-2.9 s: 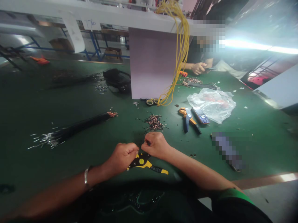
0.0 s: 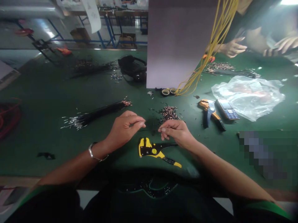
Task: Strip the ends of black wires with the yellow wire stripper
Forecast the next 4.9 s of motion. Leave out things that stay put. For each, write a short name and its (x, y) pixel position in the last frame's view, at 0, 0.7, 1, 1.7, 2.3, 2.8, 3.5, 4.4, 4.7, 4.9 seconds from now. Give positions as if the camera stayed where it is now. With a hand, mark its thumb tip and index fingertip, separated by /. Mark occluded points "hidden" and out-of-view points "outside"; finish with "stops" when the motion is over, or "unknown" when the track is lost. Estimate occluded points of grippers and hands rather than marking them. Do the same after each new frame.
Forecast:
yellow and black wire stripper: (157, 153) (157, 153) (157, 153) (157, 153) (157, 153) (157, 153) (157, 153) (159, 150) (170, 132) (169, 129)
thin black wire: (152, 126) (152, 135) (152, 135) (153, 135) (153, 135) (152, 133) (153, 133) (144, 124) stops
left hand: (142, 123)/(146, 125) (149, 136)/(150, 140) (149, 137)/(149, 141) (147, 136)/(144, 143) (146, 137)/(143, 144) (147, 138)/(144, 145) (146, 136)/(148, 140) (142, 125)/(142, 127) stops
right hand: (161, 130)/(160, 132) (159, 135)/(158, 134) (157, 135)/(157, 134) (157, 136)/(157, 136) (157, 136)/(158, 136) (159, 136)/(158, 138) (160, 134)/(159, 136) (168, 156)/(163, 144) (175, 142)/(166, 135) (175, 144)/(163, 132)

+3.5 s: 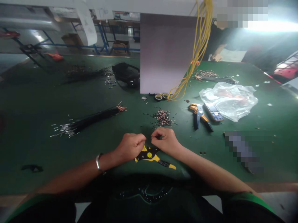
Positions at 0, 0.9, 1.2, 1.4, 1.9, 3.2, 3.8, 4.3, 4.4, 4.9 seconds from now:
yellow and black wire stripper: (153, 157) (154, 154) (164, 136) (162, 133) (157, 131) (151, 132) (150, 138) (152, 132) stops
thin black wire: (148, 138) (139, 129) (137, 128) (137, 128) (140, 131) (142, 134) (137, 136) (144, 136) (144, 135) (142, 133)
left hand: (141, 140)/(144, 145) (137, 130)/(137, 132) (136, 128)/(136, 130) (136, 129)/(136, 130) (139, 132)/(139, 133) (141, 136)/(142, 137) (141, 141)/(143, 141) (143, 137)/(143, 139) (142, 136)/(143, 138) (141, 134)/(141, 136)
right hand: (155, 138)/(154, 141) (163, 159)/(158, 148) (169, 145)/(161, 139) (169, 147)/(157, 136) (163, 149)/(152, 135) (153, 144)/(150, 138) (155, 145)/(151, 134) (155, 143)/(152, 135) (155, 143)/(153, 137) (156, 147)/(150, 137)

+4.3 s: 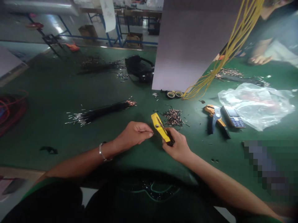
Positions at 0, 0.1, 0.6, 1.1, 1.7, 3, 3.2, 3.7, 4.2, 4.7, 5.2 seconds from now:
yellow and black wire stripper: (162, 131) (164, 129) (164, 132) (163, 133) (159, 136) (160, 133) (160, 134) (158, 138) (157, 137) (161, 134) (161, 131)
thin black wire: (154, 133) (153, 132) (151, 131) (151, 132) (147, 133) (154, 133) (153, 134) (145, 134) (144, 134) (154, 134) (154, 133)
left hand: (152, 135)/(152, 136) (152, 134)/(152, 135) (151, 132)/(150, 133) (151, 132)/(151, 134) (154, 138)/(156, 136) (154, 135)/(155, 135) (154, 135)/(156, 134) (153, 141)/(152, 140) (154, 141)/(152, 141) (153, 134)/(154, 136) (152, 134)/(152, 135)
right hand: (164, 142)/(162, 134) (164, 142)/(162, 135) (165, 147)/(159, 135) (163, 148)/(158, 137) (165, 146)/(159, 134) (163, 148)/(159, 143) (164, 147)/(160, 144) (163, 147)/(159, 137) (163, 147)/(159, 137) (160, 145)/(159, 140) (160, 143)/(160, 139)

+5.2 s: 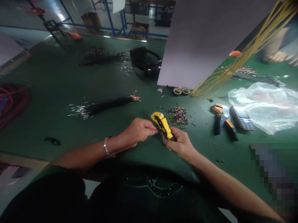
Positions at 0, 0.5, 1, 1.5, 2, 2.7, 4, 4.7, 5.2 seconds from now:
yellow and black wire stripper: (165, 129) (174, 125) (176, 123) (175, 124) (176, 123) (175, 124) (162, 132) (165, 130) (172, 126)
thin black wire: (158, 131) (153, 118) hidden hidden hidden hidden hidden hidden hidden
thin black wire: hidden hidden hidden hidden hidden (150, 118) (154, 130) (156, 132) (150, 117)
left hand: (156, 132)/(155, 132) (149, 108)/(152, 117) (139, 107)/(145, 93) (140, 107)/(141, 106) (136, 107)/(140, 101) (156, 129)/(168, 116) (155, 132)/(148, 137) (157, 136)/(155, 140) (149, 119)/(150, 120)
right hand: (163, 141)/(163, 137) (170, 134)/(170, 129) (171, 133)/(171, 128) (169, 134)/(170, 128) (171, 132)/(172, 127) (170, 135)/(170, 130) (160, 142)/(161, 141) (164, 139)/(164, 136) (168, 137)/(169, 133)

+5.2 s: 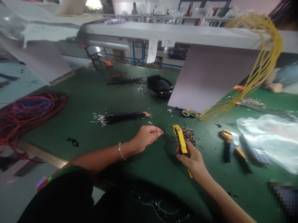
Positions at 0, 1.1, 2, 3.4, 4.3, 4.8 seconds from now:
yellow and black wire stripper: (182, 144) (167, 154) (172, 152) (172, 152) (172, 152) (172, 155)
thin black wire: (162, 132) (160, 133) (169, 154) (171, 158) (168, 150) (160, 134)
left hand: (162, 134)/(162, 135) (161, 134)/(161, 137) (166, 157)/(165, 163) (170, 160)/(162, 163) (168, 151)/(164, 157) (164, 139)/(162, 142)
right hand: (178, 155)/(178, 151) (169, 160)/(172, 155) (174, 160)/(168, 161) (176, 161)/(179, 167) (174, 154)/(173, 158) (170, 169)/(172, 155)

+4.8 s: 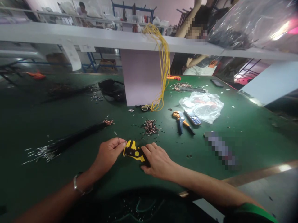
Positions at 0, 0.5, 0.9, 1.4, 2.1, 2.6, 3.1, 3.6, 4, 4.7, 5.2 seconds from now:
yellow and black wire stripper: (138, 154) (145, 147) (144, 142) (145, 143) (136, 152) (135, 154) (133, 153) (133, 158) (135, 159) (136, 154) (136, 152)
thin black wire: (122, 140) (118, 136) (125, 139) (127, 143) (126, 147) (126, 150) (127, 151) (124, 157) (123, 159) (129, 155) (131, 153)
left hand: (127, 143)/(127, 146) (121, 138)/(122, 140) (127, 143)/(127, 146) (130, 147)/(130, 150) (128, 149)/(128, 155) (129, 152)/(128, 158) (132, 153)/(129, 156) (133, 161)/(130, 163) (133, 163)/(131, 164) (137, 157)/(135, 158) (137, 154)/(134, 157)
right hand: (142, 167)/(142, 153) (148, 153)/(143, 148) (155, 157)/(143, 146) (151, 163)/(142, 144) (145, 170)/(135, 155) (141, 169)/(134, 157) (141, 166)/(134, 151) (144, 166)/(136, 150) (144, 167)/(139, 153) (141, 166)/(137, 156) (141, 164)/(139, 160)

